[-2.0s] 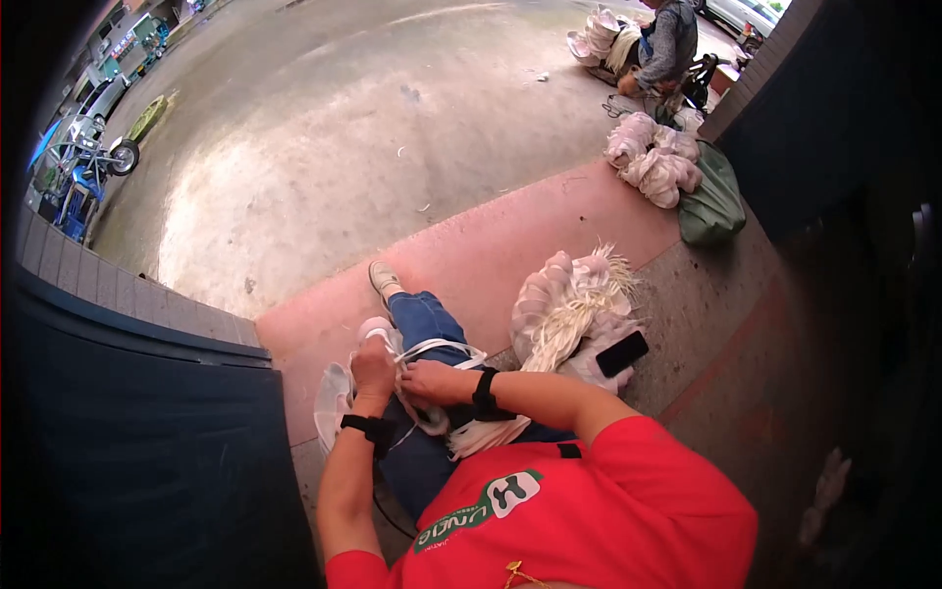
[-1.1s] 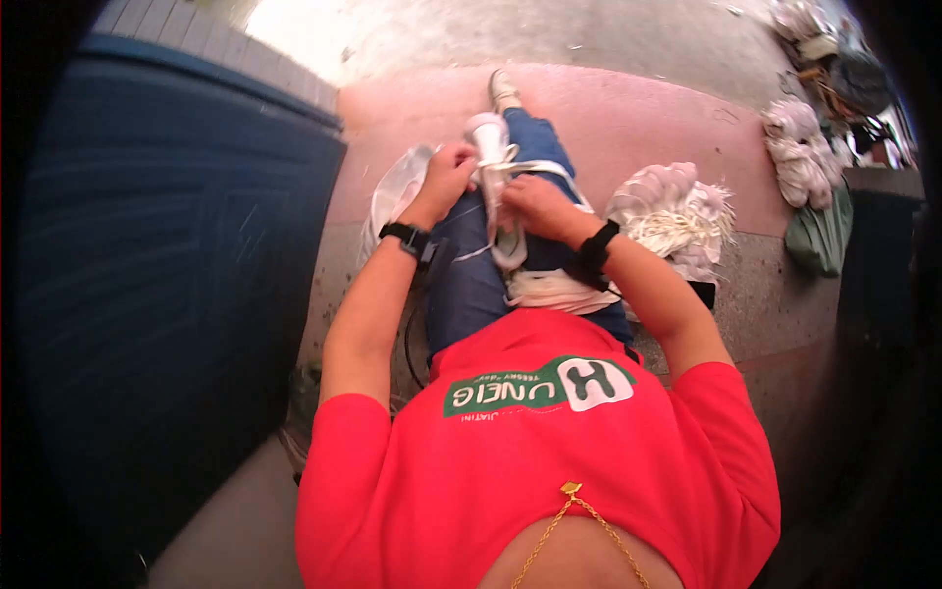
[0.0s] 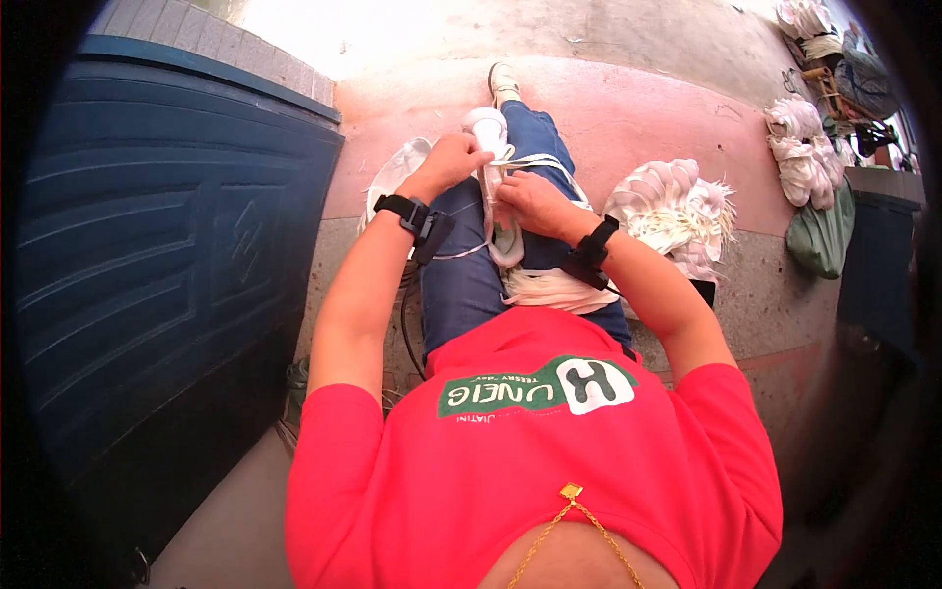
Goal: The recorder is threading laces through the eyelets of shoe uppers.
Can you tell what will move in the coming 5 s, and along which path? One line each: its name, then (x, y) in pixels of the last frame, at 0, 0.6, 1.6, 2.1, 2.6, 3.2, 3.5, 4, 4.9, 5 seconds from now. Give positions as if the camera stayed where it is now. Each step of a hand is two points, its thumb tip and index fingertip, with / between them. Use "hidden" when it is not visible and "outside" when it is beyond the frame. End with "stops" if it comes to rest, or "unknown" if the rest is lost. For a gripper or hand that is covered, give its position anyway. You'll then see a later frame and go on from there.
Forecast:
white and pink shoe upper: (496, 186) (495, 185) (520, 179) (495, 184) stops
flat white shoelace: (508, 162) (504, 161) (523, 133) (535, 115) (523, 161) (502, 162) (501, 159) (505, 152) stops
left hand: (492, 154)/(482, 159) (483, 147)/(478, 157) (517, 133)/(514, 140) (540, 143)/(541, 125) (147, 195)/(145, 211) (456, 164)/(456, 177) (472, 189)/(470, 192) (474, 184)/(472, 183) (495, 180)/(477, 177) (493, 184)/(476, 177)

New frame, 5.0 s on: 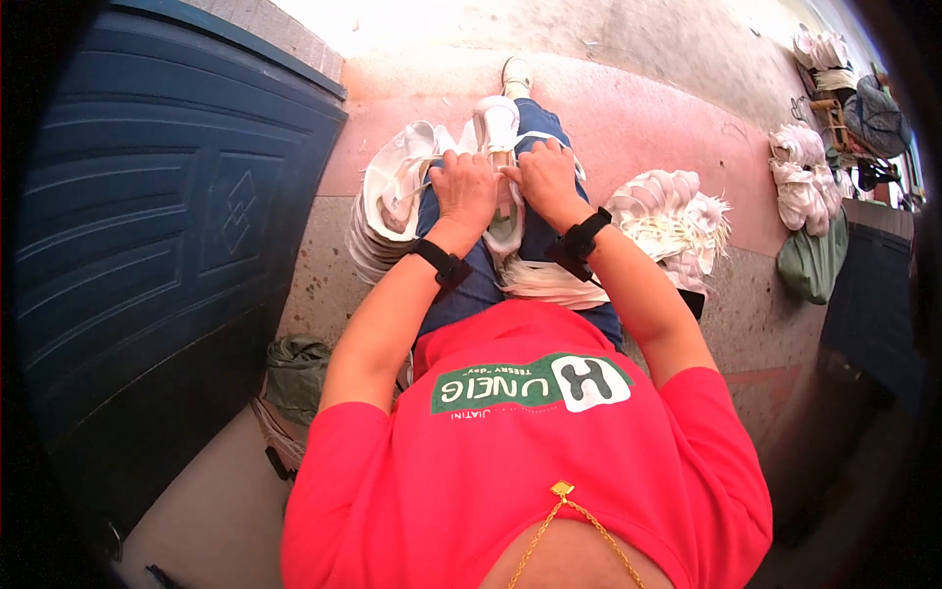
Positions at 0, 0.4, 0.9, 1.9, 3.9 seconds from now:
flat white shoelace: (515, 143) (512, 148) (526, 133) hidden (537, 152)
left hand: (498, 175)/(482, 165) (485, 165)/(483, 160) (501, 135)/(490, 133) (493, 145)/(487, 141) (488, 131)/(492, 119)

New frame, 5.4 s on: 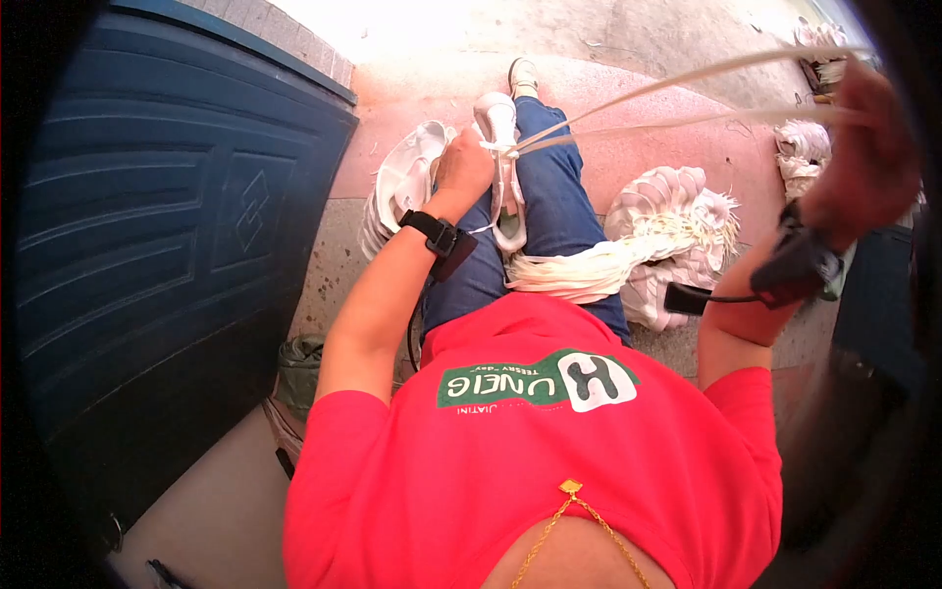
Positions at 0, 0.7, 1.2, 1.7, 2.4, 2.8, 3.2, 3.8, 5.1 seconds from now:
flat white shoelace: (523, 147) (544, 156) (511, 154) (501, 157) (493, 152) (493, 152) (502, 154) (501, 154) (543, 152)
left hand: (473, 147)/(469, 143) (541, 169)/(550, 161) (241, 113)/(240, 128) (446, 144)/(451, 157) (475, 175)/(475, 180) (479, 169)/(475, 170) (493, 174)/(476, 176) (474, 172)/(478, 165) (534, 152)/(534, 130)

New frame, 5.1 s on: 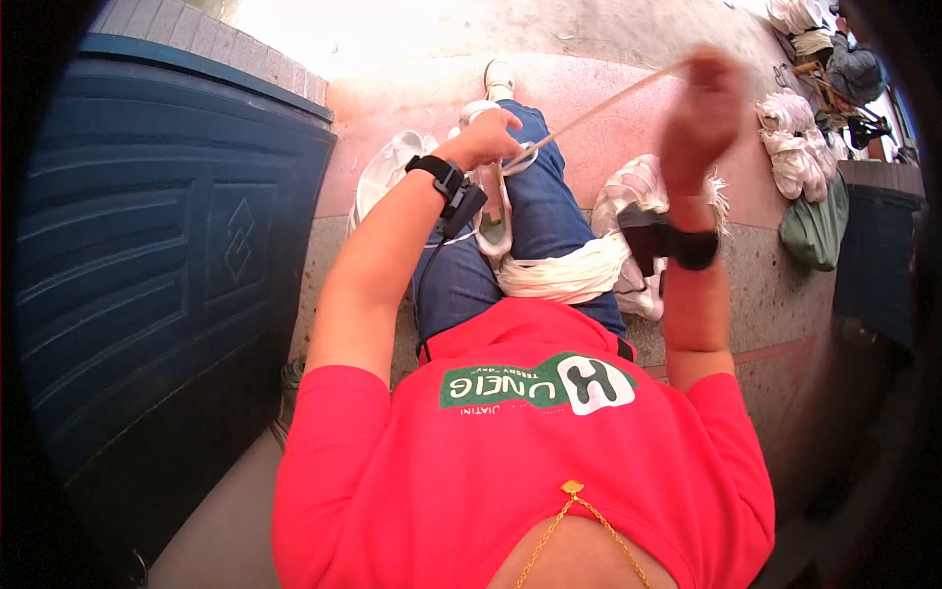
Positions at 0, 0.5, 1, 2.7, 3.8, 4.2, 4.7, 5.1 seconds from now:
flat white shoelace: (528, 153) (536, 159) (498, 166) (521, 180) (524, 161) (477, 167) (489, 168) (507, 170)
left hand: (519, 153)/(519, 130) (482, 150)/(488, 142) (462, 162)/(462, 156) (473, 155)/(472, 157) (473, 132)/(479, 147) (172, 117)/(183, 122) (452, 179)/(456, 173) (474, 174)/(467, 175)
right hand: (686, 67)/(686, 60) (875, 97)/(870, 83) (561, 147)/(560, 161) (815, 10)/(839, 46) outside (502, 217)/(507, 224) stops

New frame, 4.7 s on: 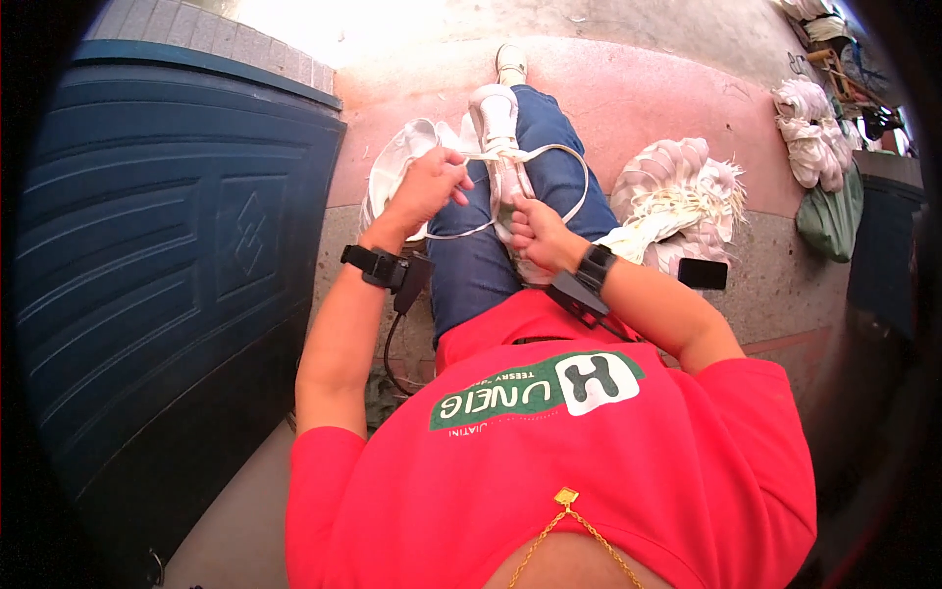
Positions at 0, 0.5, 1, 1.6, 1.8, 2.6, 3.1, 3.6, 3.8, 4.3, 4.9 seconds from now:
flat white shoelace: (500, 156) (519, 157) (518, 158) (519, 158) (518, 159) (531, 128) (509, 166) (513, 169) (512, 167) (511, 170) (496, 167)
left hand: (463, 169)/(466, 162) (485, 163)/(478, 163) (498, 160)/(493, 168) (504, 157)/(498, 151) (502, 159)/(494, 147) (528, 165)/(516, 145) (496, 177)/(485, 184) (503, 177)/(491, 182) (487, 171)/(479, 176) (508, 188)/(497, 192) (514, 190)/(504, 191)
right hand: (516, 194)/(519, 205) (514, 200)/(516, 211) (510, 205)/(511, 216) (505, 205)/(515, 211) (506, 210)/(520, 211) (565, 98)/(559, 128) (522, 174)/(533, 178) (551, 148)/(561, 157) (557, 142)/(564, 148) (528, 180)/(527, 183) (508, 173)/(505, 176)

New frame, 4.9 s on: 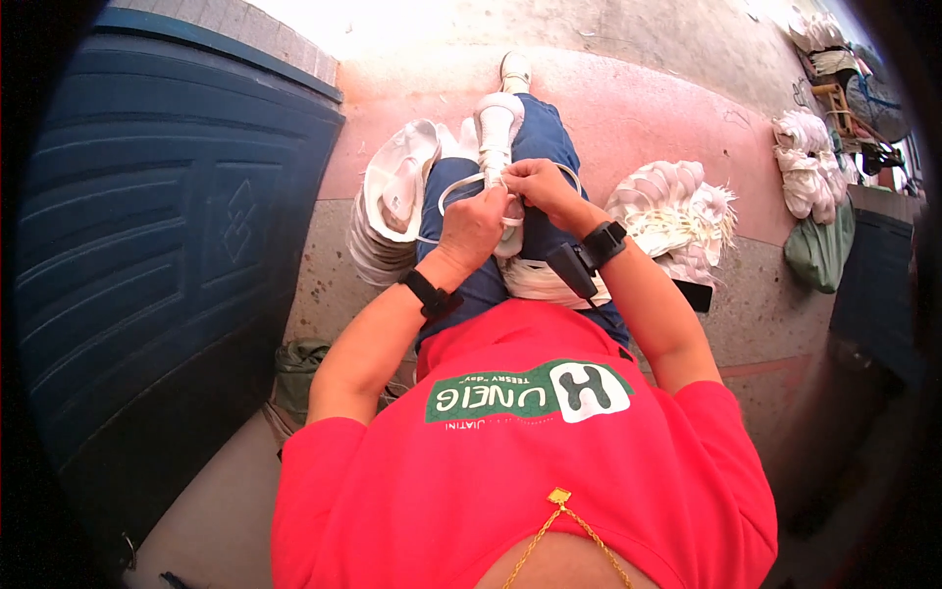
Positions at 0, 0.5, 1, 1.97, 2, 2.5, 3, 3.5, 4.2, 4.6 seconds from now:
left hand: (511, 202)/(501, 202) (471, 166)/(462, 142) (400, 165)/(394, 143) (482, 180)/(478, 171) (480, 180)/(477, 174) (403, 126)/(427, 147) (470, 190)/(468, 177) (439, 182)/(432, 182) (398, 162)/(401, 149) (474, 181)/(475, 184)
right hand: (506, 183)/(502, 187) (504, 180)/(495, 164) (581, 158)/(566, 155) (542, 183)/(539, 177) (543, 184)/(541, 178) (606, 116)/(593, 100) (544, 216)/(541, 209) (550, 197)/(550, 200) (535, 184)/(542, 184) (534, 182)/(536, 179)

